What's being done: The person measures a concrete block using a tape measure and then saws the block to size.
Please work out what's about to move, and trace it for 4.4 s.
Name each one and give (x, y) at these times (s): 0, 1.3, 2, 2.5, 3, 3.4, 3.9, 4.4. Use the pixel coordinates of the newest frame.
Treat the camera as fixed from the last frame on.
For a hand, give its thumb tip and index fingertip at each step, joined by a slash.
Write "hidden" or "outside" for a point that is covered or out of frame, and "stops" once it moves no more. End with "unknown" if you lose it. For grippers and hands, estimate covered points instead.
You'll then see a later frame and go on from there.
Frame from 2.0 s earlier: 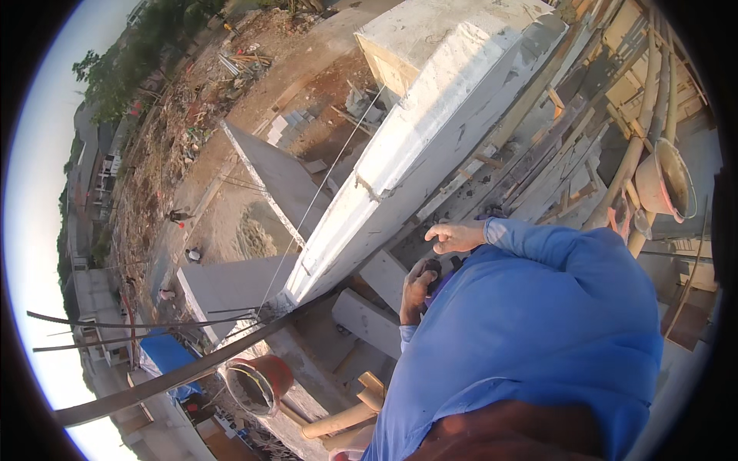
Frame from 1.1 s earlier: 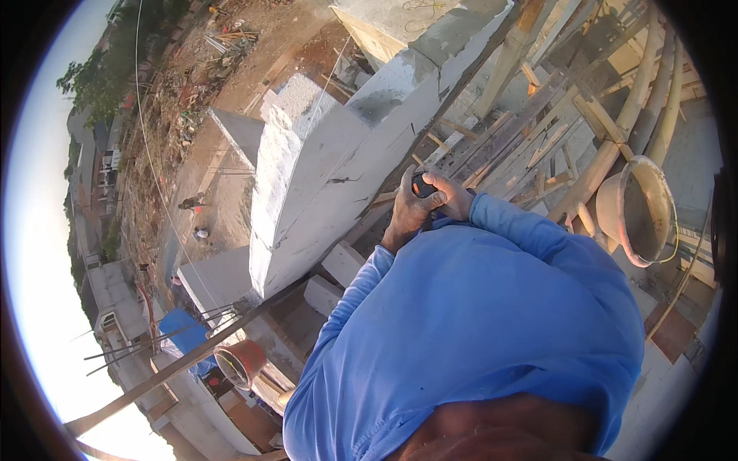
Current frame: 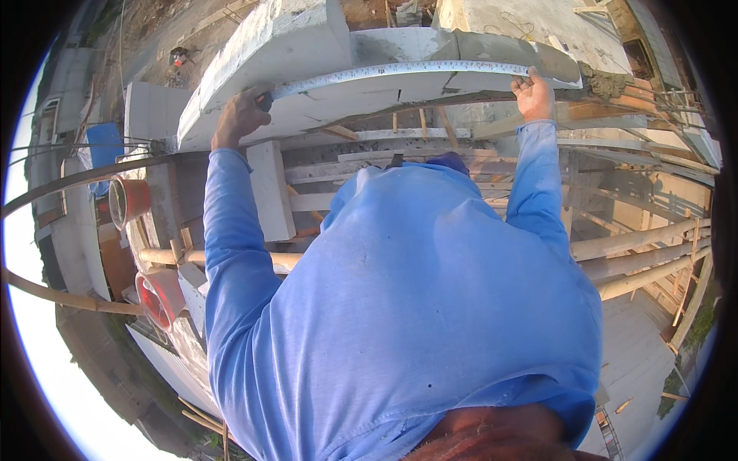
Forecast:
black and orange tape measure: (262, 101) (282, 96) (269, 98) (267, 98) (264, 97) (261, 99) (263, 96) (263, 92)
left hand: (262, 117)/(268, 90) (279, 110)/(283, 84) (267, 107)/(274, 90) (266, 105)/(269, 90) (264, 102)/(265, 88) stops
right hand: (530, 67)/(527, 67) (508, 69)/(505, 68) (538, 76)/(539, 76) (538, 75)/(535, 75) (532, 74)/(532, 74) (529, 72)/(526, 73) stops

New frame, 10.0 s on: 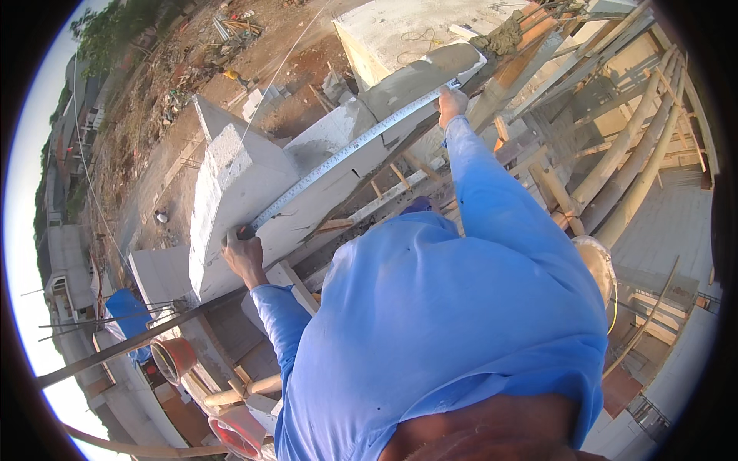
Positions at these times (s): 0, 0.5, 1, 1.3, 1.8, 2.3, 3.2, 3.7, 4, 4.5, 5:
black and orange tape measure: (244, 233) (246, 230) (245, 233) (244, 231) (246, 230) (243, 234) (242, 231) (252, 223) stops
left hand: (249, 241)/(242, 227) (251, 239)/(240, 226) (251, 239)/(241, 227) (249, 238)/(240, 227) (249, 238)/(239, 226) (247, 235)/(241, 227) (246, 237)/(239, 228) (257, 233)/(248, 219) (262, 226)/(255, 213) (255, 232)/(250, 216) (257, 229)/(250, 217)
right hand: (440, 86)/(439, 88) (440, 85)/(438, 88) (438, 86)/(436, 90) (438, 86)/(436, 90) (439, 86)/(436, 90) (437, 86)/(436, 87) (436, 87)/(433, 90) (450, 79)/(448, 79) (458, 73)/(460, 72) (486, 66)/(486, 66) (485, 65)/(484, 65)

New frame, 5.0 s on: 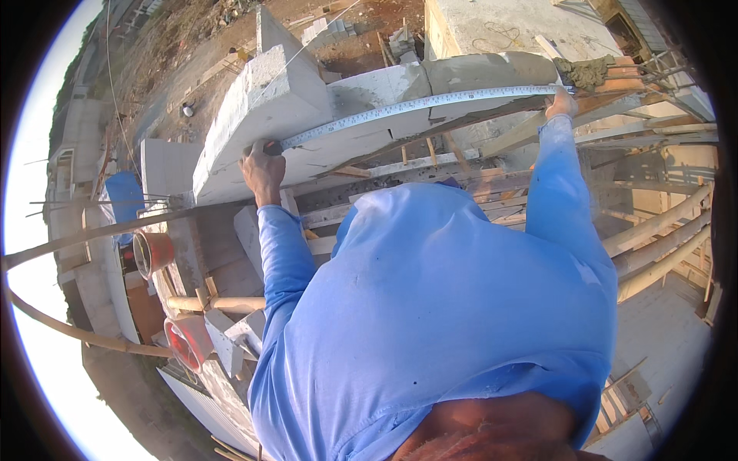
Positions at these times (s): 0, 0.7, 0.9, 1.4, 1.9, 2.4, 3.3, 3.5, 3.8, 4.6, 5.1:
right hand: (553, 85)/(553, 84) (544, 83)/(541, 85) (541, 82)/(538, 82) (542, 83)/(539, 85) (553, 89)/(551, 90) (541, 89)/(543, 87) (531, 87)/(532, 87) (521, 84)/(520, 86) (513, 87)/(509, 90) (510, 84)/(511, 83) (509, 84)/(511, 83)

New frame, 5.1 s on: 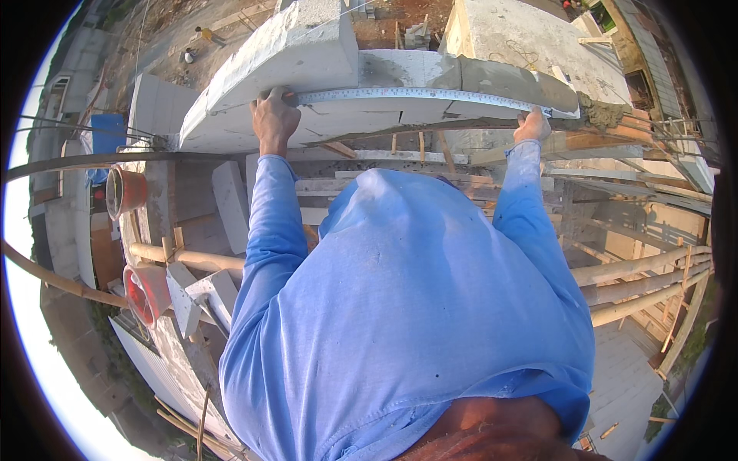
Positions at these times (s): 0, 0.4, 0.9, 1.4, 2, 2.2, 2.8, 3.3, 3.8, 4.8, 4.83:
black and orange tape measure: (288, 99) (290, 98) (290, 99) (288, 99) (289, 99) (288, 98) (287, 99) (288, 104) (358, 161) (418, 143) (417, 145)
left hand: (286, 107)/(288, 91) (287, 107)/(288, 91) (287, 105)/(288, 91) (285, 107)/(288, 91) (285, 108)/(288, 92) (285, 108)/(288, 91) (285, 108)/(287, 93) (287, 112)/(288, 97) (362, 169)/(354, 156) (424, 159)/(407, 140) (423, 161)/(406, 142)
right hand: (533, 104)/(534, 104) (533, 104)/(533, 103) (532, 103)/(532, 103) (532, 102)/(533, 102) (533, 103)/(532, 103) (534, 102)/(532, 104) (532, 104)/(531, 103) (534, 106)/(534, 107) (448, 128)/(447, 130) (425, 135)/(428, 134) (424, 135)/(426, 135)

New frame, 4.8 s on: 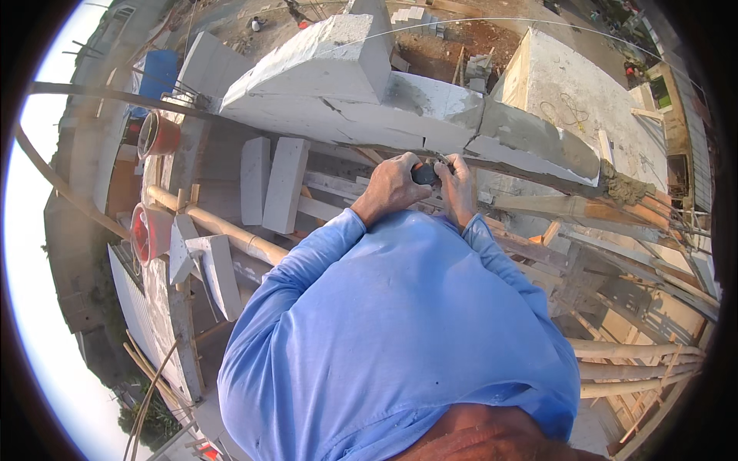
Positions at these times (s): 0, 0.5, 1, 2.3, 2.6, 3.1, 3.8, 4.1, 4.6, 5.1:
black and orange tape measure: (424, 174) (410, 187) (406, 198) (295, 204) (296, 192) (282, 155) (297, 149) (304, 144) (302, 139) (290, 140)
left hand: (424, 190)/(414, 168) (320, 91)/(301, 63) (359, 62)/(372, 28) (288, 199)/(294, 199) (293, 226)/(293, 227) (257, 229)/(260, 228) (296, 218)/(299, 218) (279, 235)/(285, 245) (275, 230)/(282, 234) (276, 239)/(288, 248)
right hand: (434, 166)/(438, 166) (418, 160)/(405, 167) (423, 178)/(408, 181) (285, 200)/(294, 201) (291, 190)/(294, 193) (277, 156)/(284, 153) (294, 154)/(298, 147) (304, 150)/(306, 143) (302, 145)/(298, 134) (291, 148)/(295, 141)

